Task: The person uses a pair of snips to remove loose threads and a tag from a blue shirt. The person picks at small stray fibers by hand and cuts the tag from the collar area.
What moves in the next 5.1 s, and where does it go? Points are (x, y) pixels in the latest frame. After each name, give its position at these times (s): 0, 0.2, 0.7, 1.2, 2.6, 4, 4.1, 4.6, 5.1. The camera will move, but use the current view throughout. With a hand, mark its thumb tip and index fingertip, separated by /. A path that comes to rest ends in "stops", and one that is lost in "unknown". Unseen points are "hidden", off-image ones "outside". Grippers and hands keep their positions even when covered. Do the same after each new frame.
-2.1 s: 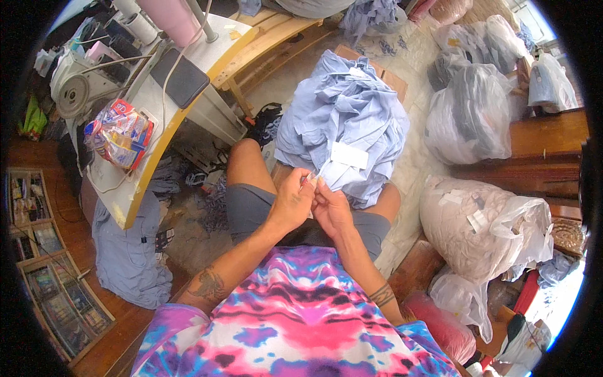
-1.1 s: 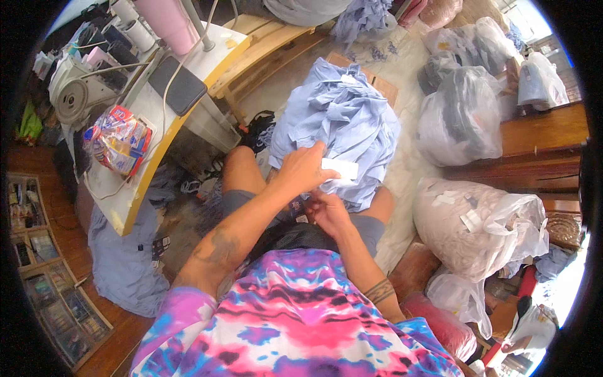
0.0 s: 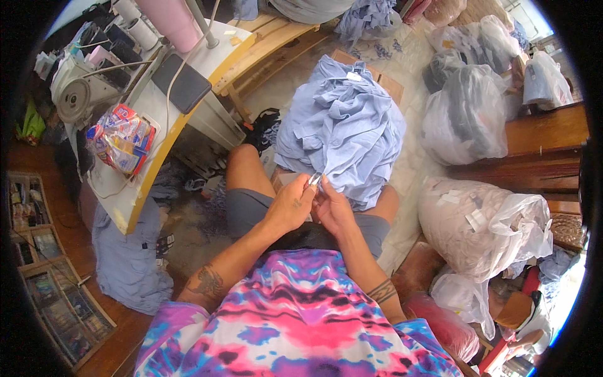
small metal thread snips: (314, 180) (312, 180) (313, 178) (313, 179) (313, 174) (315, 164) (318, 163) (310, 154) (310, 141)
left hand: (313, 187)/(310, 189) (312, 187)/(308, 189) (313, 185)/(312, 184) (313, 185)/(310, 187) (313, 177)/(312, 174) (323, 168)/(325, 157) (322, 169)/(324, 159) (311, 153)/(311, 154) (315, 142)/(315, 141)
right hand: (325, 179)/(319, 180) (323, 178)/(318, 179) (322, 178)/(318, 179) (323, 177)/(318, 180) (320, 176)/(318, 183) (330, 185)/(351, 154) (325, 180)/(341, 147) (321, 174)/(320, 159) (332, 196)/(335, 184)

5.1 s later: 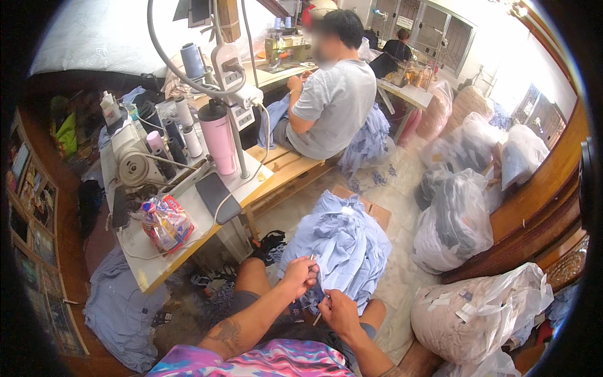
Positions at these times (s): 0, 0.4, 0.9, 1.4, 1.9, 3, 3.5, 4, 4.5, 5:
small metal thread snips: (311, 260) (324, 257) (311, 271) (309, 279) (305, 289) (322, 291) (316, 294) (316, 287) stops
left hand: (315, 261)/(315, 260) (325, 264)/(329, 258) (315, 277)/(319, 273) (312, 282)/(314, 281) (304, 296)/(313, 285) (324, 296)/(329, 286) (320, 298)/(324, 290) (319, 291)/(321, 284) stops
right hand: (324, 301)/(328, 293) (322, 311)/(330, 300) (319, 285)/(323, 278) (321, 298)/(321, 292) (332, 275)/(325, 269) (340, 286)/(322, 289) (333, 289)/(325, 289) (331, 282)/(320, 291) (328, 283)/(317, 289) (330, 283)/(322, 284)

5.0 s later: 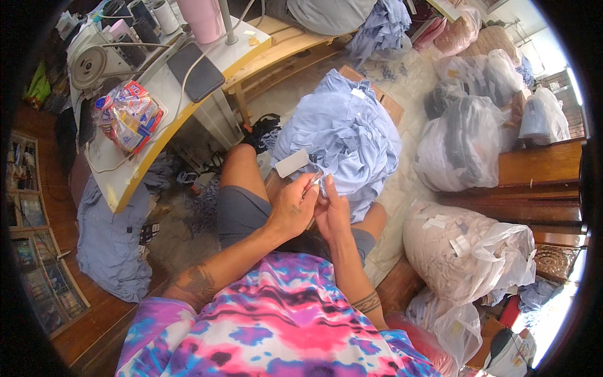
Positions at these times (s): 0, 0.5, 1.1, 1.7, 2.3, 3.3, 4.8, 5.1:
small metal thread snips: (315, 179) (307, 175) (306, 172) (314, 173) (306, 170) (309, 170) stops
left hand: (316, 187)/(320, 181) (314, 181)/(312, 169) (311, 177)/(316, 175) (314, 180)/(317, 169) (310, 173)/(313, 167) (311, 175)/(316, 172) (316, 177)/(318, 172) (316, 173)/(318, 167)
right hand: (332, 180)/(321, 180) (322, 174)/(318, 175) (321, 174)/(316, 175) (330, 165)/(315, 166) (324, 165)/(322, 163) (328, 162)/(315, 166) stops

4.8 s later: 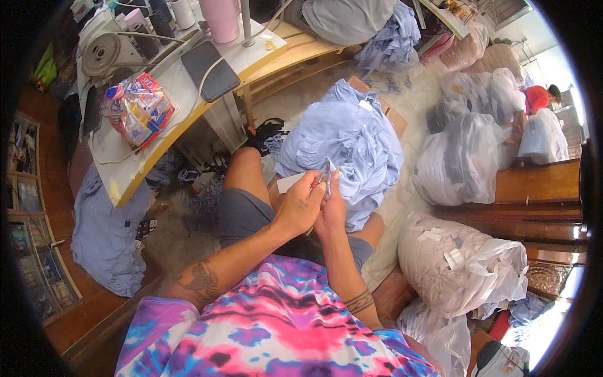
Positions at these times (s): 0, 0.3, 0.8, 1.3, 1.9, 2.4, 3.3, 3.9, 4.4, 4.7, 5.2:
small metal thread snips: (319, 179) (318, 177) (321, 176) (320, 174) (320, 163) (313, 161) (393, 300) (353, 215) (338, 186) (352, 190) (287, 160)
light blue shirt with white tag: (351, 166) (350, 166) (352, 166) (352, 166) (353, 167) (350, 171) (334, 181) (328, 182) (396, 179) (432, 212) (326, 184)
left hand: (321, 185)/(323, 180) (322, 182)/(324, 175) (323, 182)/(324, 172) (320, 180)/(322, 168) (321, 173)/(320, 162) (317, 167)/(320, 169) (374, 314)/(392, 254) (428, 330)/(452, 282) (360, 199)/(359, 184) (369, 215)/(377, 182) (304, 163)/(299, 158)
right hand: (336, 173)/(323, 179) (336, 172)/(322, 176) (336, 173)/(320, 173) (332, 174)/(319, 171) (329, 173)/(322, 169) (326, 183)/(325, 179) (387, 144)/(376, 142) (341, 182)/(352, 162) (424, 188)/(417, 178) (482, 169)/(459, 155) (348, 185)/(368, 185)

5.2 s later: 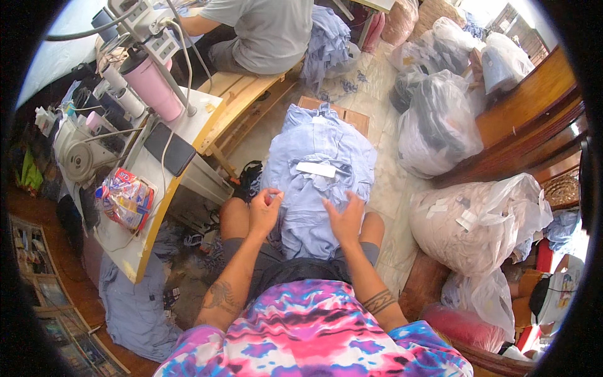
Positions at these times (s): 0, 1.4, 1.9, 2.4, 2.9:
small metal thread snips: (269, 197) (297, 207) (306, 214) (303, 222) (314, 217)
light blue shirt with white tag: (313, 205) (330, 194) stops
left hand: (285, 194)/(280, 191) (322, 213)/(321, 213) (327, 222)/(321, 214) (325, 225)/(322, 221) (329, 217)/(329, 219)
right hand: (332, 198)/(351, 191) (325, 226)/(328, 214) (339, 217)/(331, 220) stops

